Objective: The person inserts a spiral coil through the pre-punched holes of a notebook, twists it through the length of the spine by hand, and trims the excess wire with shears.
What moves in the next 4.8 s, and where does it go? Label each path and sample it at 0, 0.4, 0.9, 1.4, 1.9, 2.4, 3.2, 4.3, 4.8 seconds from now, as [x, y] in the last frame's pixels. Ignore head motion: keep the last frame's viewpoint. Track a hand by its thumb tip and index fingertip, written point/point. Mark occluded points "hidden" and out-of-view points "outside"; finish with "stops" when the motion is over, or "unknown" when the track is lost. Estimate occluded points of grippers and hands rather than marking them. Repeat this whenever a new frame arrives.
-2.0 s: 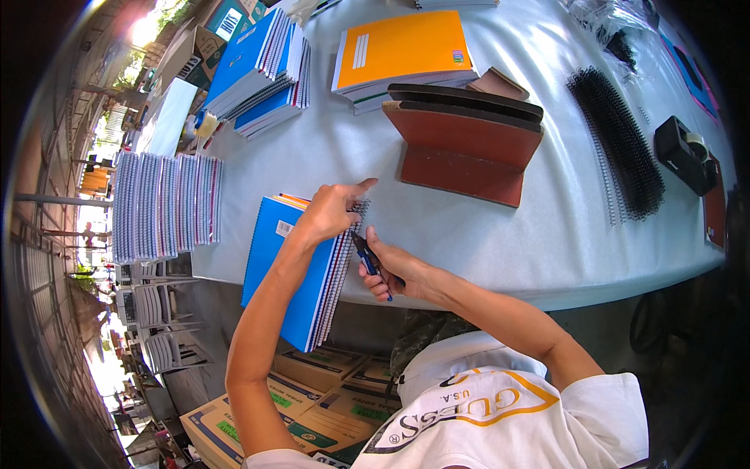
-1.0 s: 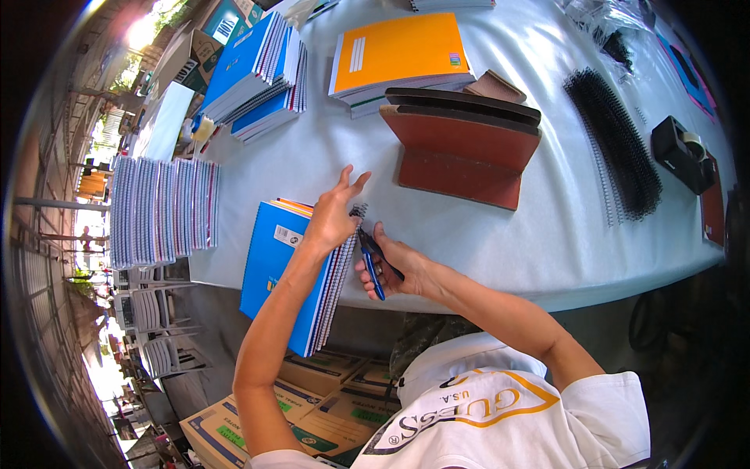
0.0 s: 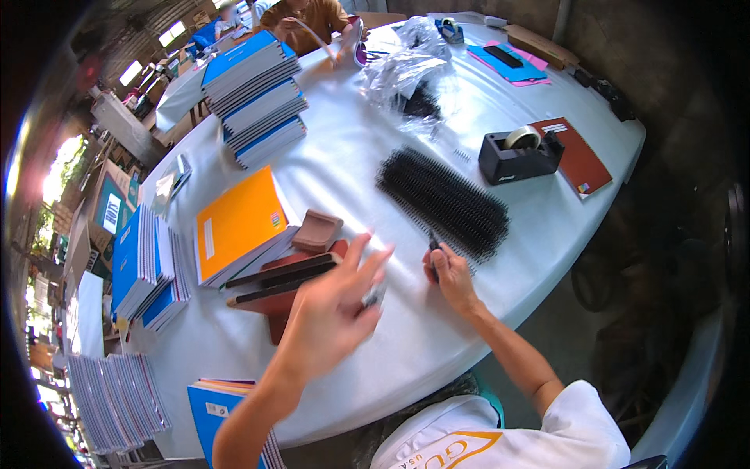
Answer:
stack of blue spiral notebooks: [225, 424] [225, 424] [239, 435] [224, 439] [226, 436] [227, 437] [226, 436] [227, 434] [235, 426]
blue-handled cutting pliers: [435, 251] [428, 253] [350, 335] [244, 401] [237, 395] [238, 395] [241, 389] [268, 389] [275, 361]
left hand: [371, 310]/[381, 244] [329, 183]/[295, 128] [291, 460]/[265, 446] [274, 453]/[240, 444] [264, 429]/[244, 422] [268, 430]/[243, 424] [269, 430]/[242, 423] [272, 432]/[235, 424] [290, 459]/[295, 452]
right hand: [433, 250]/[428, 265] [421, 262]/[427, 261] [374, 343]/[361, 327] [254, 389]/[236, 400] [244, 384]/[241, 398] [251, 382]/[245, 401] [252, 383]/[247, 396] [283, 377]/[270, 375] [183, 408]/[175, 388]

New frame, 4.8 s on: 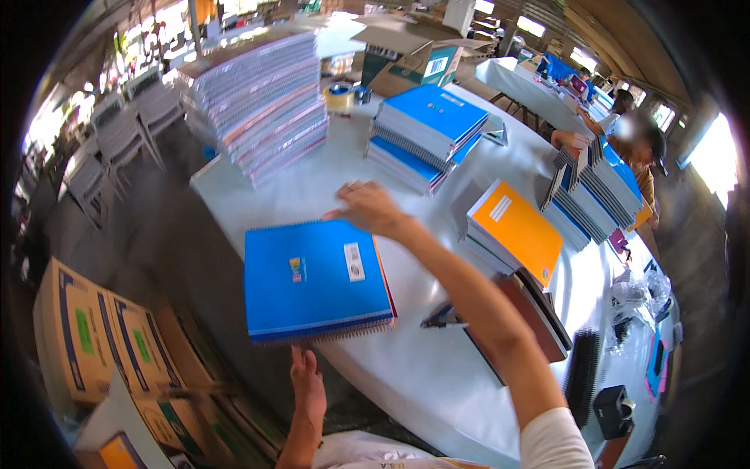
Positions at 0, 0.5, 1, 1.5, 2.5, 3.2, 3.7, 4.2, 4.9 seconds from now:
stack of blue spiral notebooks: [314, 279] [318, 284] [341, 235] [339, 221] [444, 97] stops
blue-handled cutting pliers: [441, 319] [441, 319] [441, 319] [441, 319] [441, 319] [443, 312] [433, 383] [526, 388] [526, 388]
left hand: [306, 353]/[298, 346] [296, 324]/[259, 294] [303, 269]/[285, 214] [284, 240]/[281, 211] [402, 75]/[403, 79] [478, 250]/[504, 229] [471, 241]/[494, 230] [480, 230]/[495, 226] [480, 234]/[495, 228]
right hand: [326, 217]/[340, 200] [343, 252]/[341, 234] [380, 270]/[393, 219] [370, 238]/[392, 191] [476, 99]/[475, 103] [460, 342]/[450, 323] [424, 409]/[422, 395] [554, 321]/[555, 316] [535, 268]/[538, 269]

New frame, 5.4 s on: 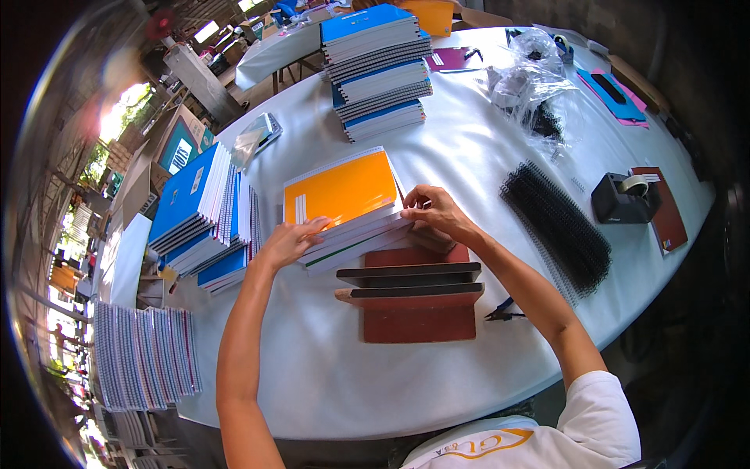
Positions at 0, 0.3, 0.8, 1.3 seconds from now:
left hand: [317, 241]/[326, 220] [317, 239]/[327, 219] [319, 238]/[327, 219] [328, 253]/[323, 221]
right hand: [400, 215]/[407, 210] [389, 208]/[398, 204] [386, 200]/[391, 194] [372, 165]/[375, 179]

